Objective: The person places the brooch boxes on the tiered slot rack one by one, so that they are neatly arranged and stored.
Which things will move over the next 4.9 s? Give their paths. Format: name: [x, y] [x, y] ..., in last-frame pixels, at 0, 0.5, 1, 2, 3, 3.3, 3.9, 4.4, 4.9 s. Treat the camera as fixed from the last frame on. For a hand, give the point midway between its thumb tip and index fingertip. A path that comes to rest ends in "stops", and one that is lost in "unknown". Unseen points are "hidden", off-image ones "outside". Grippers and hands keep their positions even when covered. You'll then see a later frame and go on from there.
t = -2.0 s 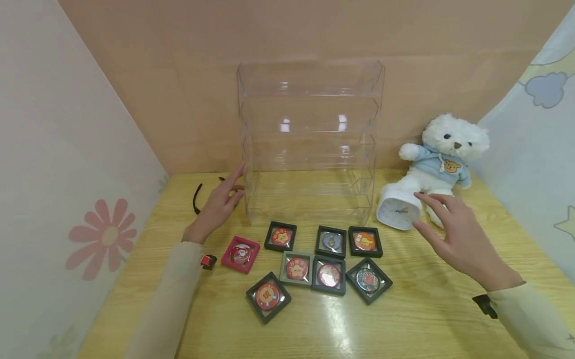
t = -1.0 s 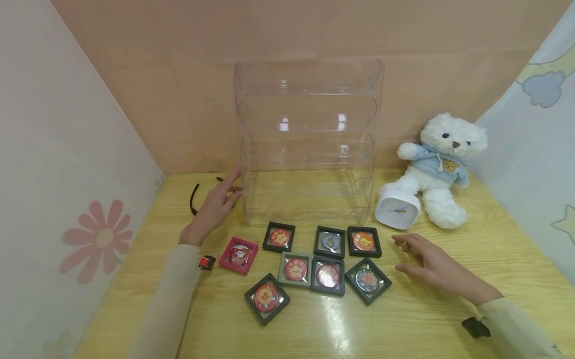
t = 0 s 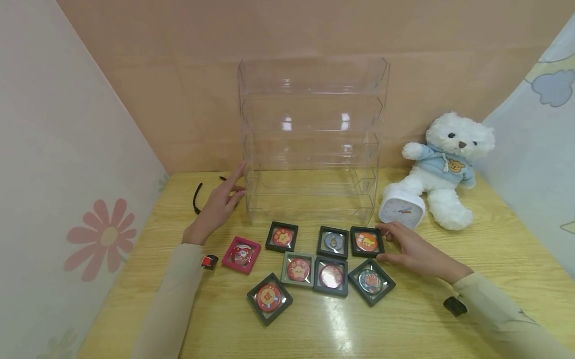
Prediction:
black brooch box with orange-red badge: [367, 241] [376, 241] [377, 243] [357, 217] [325, 190] [314, 183] [302, 169] [292, 156] [285, 145]
right hand: [383, 244] [394, 248] [399, 245] [380, 217] [345, 185] [334, 178] [321, 163] [310, 149] [302, 137]

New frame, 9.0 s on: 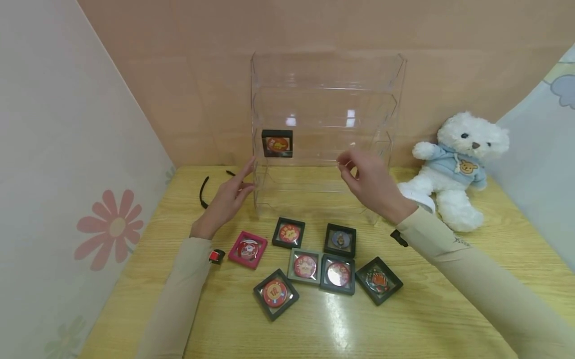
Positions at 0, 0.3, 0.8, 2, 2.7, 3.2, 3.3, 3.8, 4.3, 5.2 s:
right hand: [346, 164] [363, 179] [383, 220] [408, 278] [394, 278] [394, 279] [394, 279] [400, 282] [406, 282] [409, 276]

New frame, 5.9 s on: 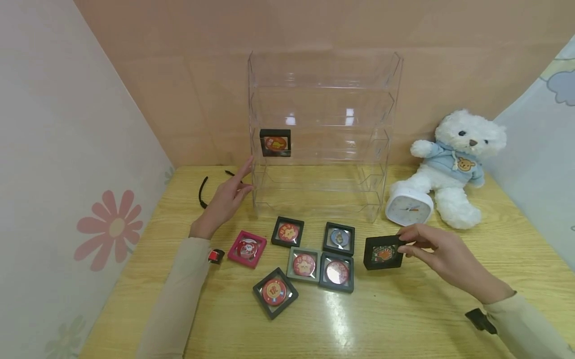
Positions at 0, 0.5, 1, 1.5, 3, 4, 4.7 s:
black brooch box with dark green and red badge: [384, 253] [373, 230] [363, 202] [346, 180] [311, 140] [307, 142] [303, 144]
right hand: [408, 251] [399, 232] [390, 202] [371, 177] [330, 132] [323, 134] [318, 136]

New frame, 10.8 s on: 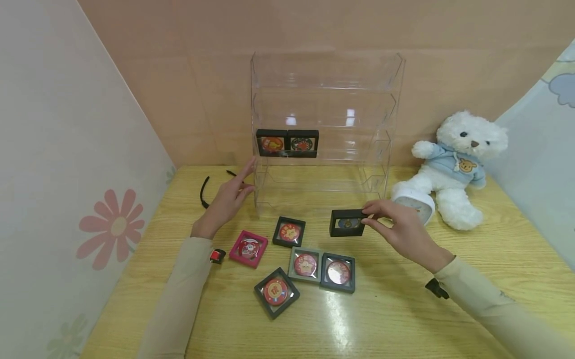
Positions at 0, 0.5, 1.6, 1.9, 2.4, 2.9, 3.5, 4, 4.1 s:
black brooch box with blue badge: [348, 223] [349, 195] [342, 138] [340, 136] [334, 140] stops
right hand: [369, 221] [372, 192] [365, 130] [361, 127] [355, 132] [354, 133] [356, 134] [374, 144] [377, 151]

